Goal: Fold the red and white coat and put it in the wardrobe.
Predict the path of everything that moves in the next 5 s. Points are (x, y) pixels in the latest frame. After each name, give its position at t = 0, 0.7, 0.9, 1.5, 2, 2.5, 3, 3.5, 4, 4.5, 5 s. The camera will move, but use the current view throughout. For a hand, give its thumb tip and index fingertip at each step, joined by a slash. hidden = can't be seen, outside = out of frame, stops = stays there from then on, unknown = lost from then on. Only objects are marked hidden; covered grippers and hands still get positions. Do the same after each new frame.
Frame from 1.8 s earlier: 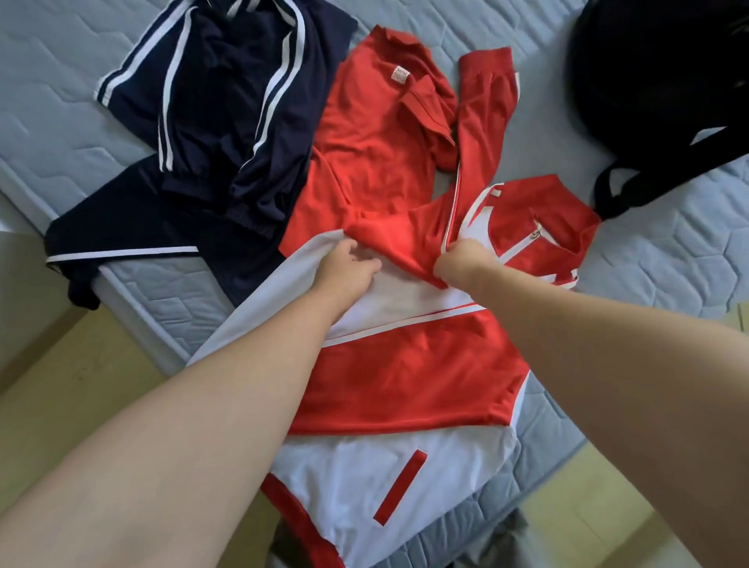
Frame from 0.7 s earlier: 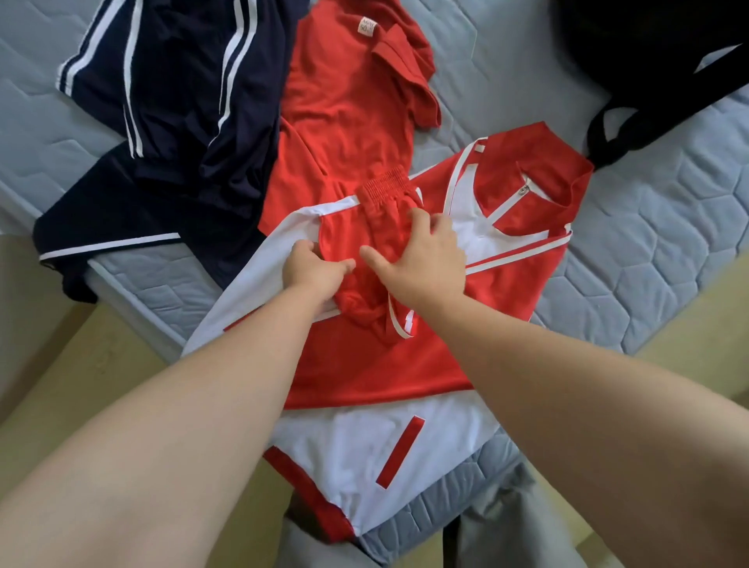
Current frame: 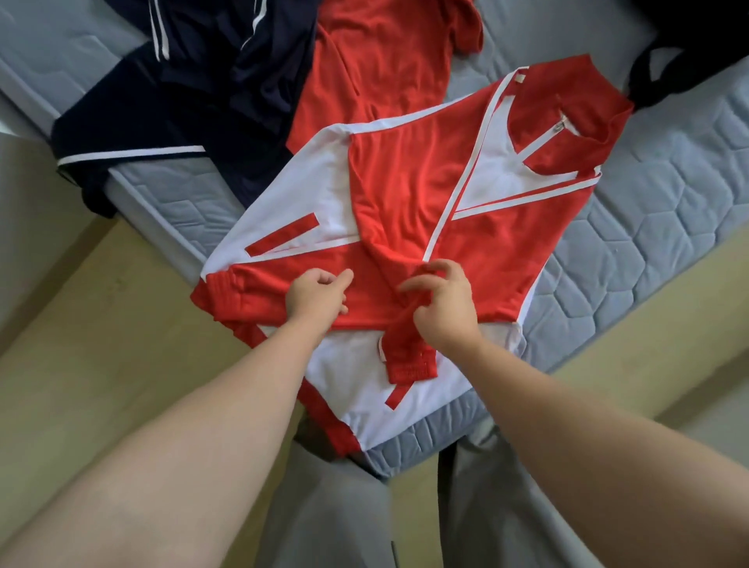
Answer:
red and white coat: (398, 240) (391, 246) (391, 247) (393, 247) (392, 248) (392, 247) (404, 239) (403, 236) (397, 239) (397, 246) (429, 243)
left hand: (348, 271)/(339, 285) (367, 342)/(366, 346) (346, 359)/(352, 367) (326, 357)/(322, 350) (333, 355)/(341, 359) (346, 346)/(324, 359) (366, 153)/(337, 138) (347, 143)/(339, 123) (365, 385)/(368, 380) (372, 319)/(366, 327) (509, 90)/(501, 67)
right hand: (428, 306)/(401, 289) (368, 383)/(361, 358) (354, 397)/(349, 363) (383, 385)/(391, 365) (381, 412)/(379, 408) (386, 380)/(411, 370) (478, 121)/(500, 136) (484, 114)/(490, 108) (440, 152)/(456, 137) (495, 171)/(507, 161) (569, 166)/(568, 187)

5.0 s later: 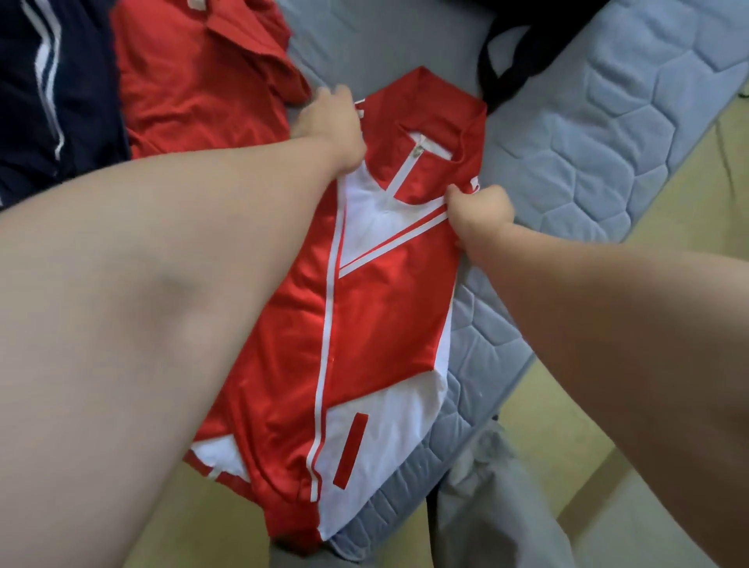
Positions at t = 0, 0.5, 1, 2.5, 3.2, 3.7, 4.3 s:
red and white coat: (328, 305) (362, 259) (336, 316) (309, 338) (346, 311) (401, 208) (392, 276)
left hand: (351, 129)/(338, 107) (388, 63)/(387, 48) (320, 165)/(330, 168) (225, 254)/(237, 215) (261, 191)/(270, 177) (267, 105)/(283, 106) (269, 323)/(274, 279)
right hand: (447, 184)/(461, 199) (527, 128)/(533, 127) (424, 245)/(434, 247) (427, 296)/(441, 272) (470, 292)/(477, 285) (599, 135)/(590, 118) (504, 358)/(492, 340)

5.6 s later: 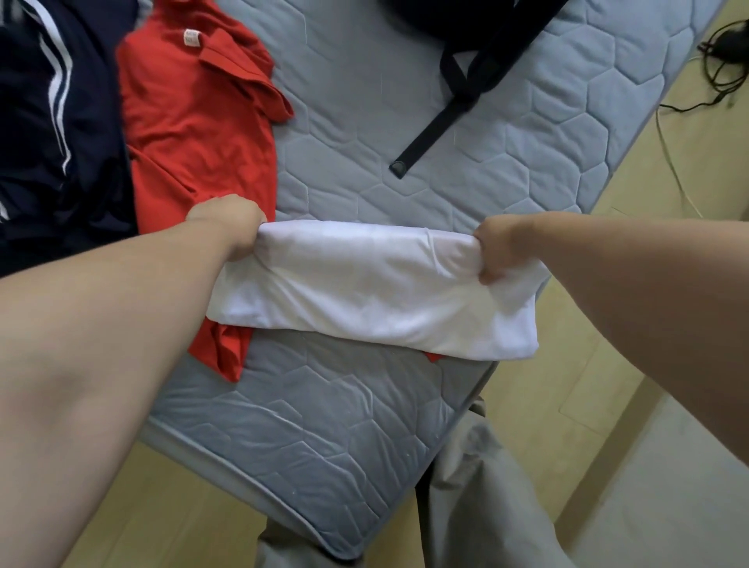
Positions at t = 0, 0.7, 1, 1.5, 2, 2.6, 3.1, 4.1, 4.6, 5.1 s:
red and white coat: (374, 287) (347, 168) (376, 247) (376, 246) (382, 243) (397, 232) (386, 252) (362, 260) (332, 285) (351, 271)
left hand: (239, 237)/(256, 244) (196, 264)/(218, 238) (298, 371)/(313, 318) (386, 234)/(355, 188) (399, 222)/(382, 179) (460, 219)/(429, 168) (416, 230)/(380, 206) (290, 254)/(321, 270) (307, 284)/(300, 278) (305, 262)/(283, 296)
right hand: (483, 281)/(485, 258) (559, 107)/(538, 107) (517, 263)/(509, 231) (406, 201)/(373, 160) (425, 184)/(421, 175) (471, 164)/(511, 158) (468, 163)/(477, 178) (320, 271)/(331, 271) (341, 271)/(344, 248) (364, 233)/(390, 205)

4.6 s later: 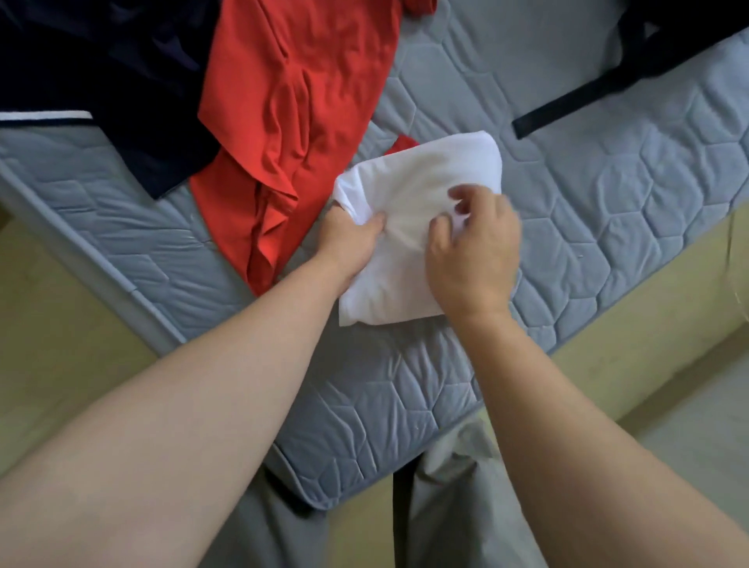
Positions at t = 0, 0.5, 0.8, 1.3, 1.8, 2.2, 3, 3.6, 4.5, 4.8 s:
red and white coat: (415, 228) (427, 222) (434, 223) (525, 126) hidden hidden hidden hidden hidden hidden
left hand: (381, 218)/(371, 209) (382, 193)/(335, 223) (393, 196)/(371, 236) unknown
right hand: (449, 215)/(457, 191) (463, 184)/(497, 164) (476, 183)/(507, 161) (610, 269)/(464, 324) unknown

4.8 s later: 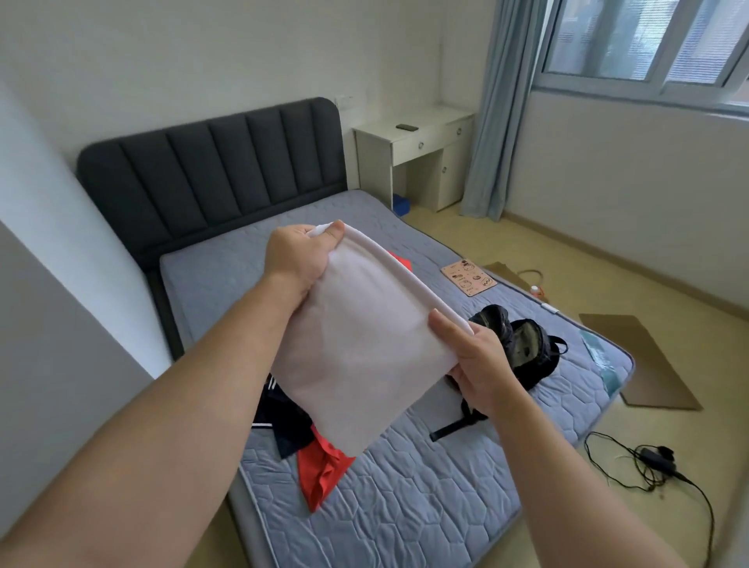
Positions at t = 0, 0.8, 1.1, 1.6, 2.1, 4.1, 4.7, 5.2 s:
red and white coat: (363, 340) (277, 427) (207, 479) outside hidden hidden hidden hidden
left hand: (342, 222)/(318, 250) (242, 309)/(230, 356) (129, 379)/(114, 441) outside unknown
right hand: (426, 321)/(421, 328) (346, 386)/(313, 413) (279, 396)/(281, 435) outside unknown

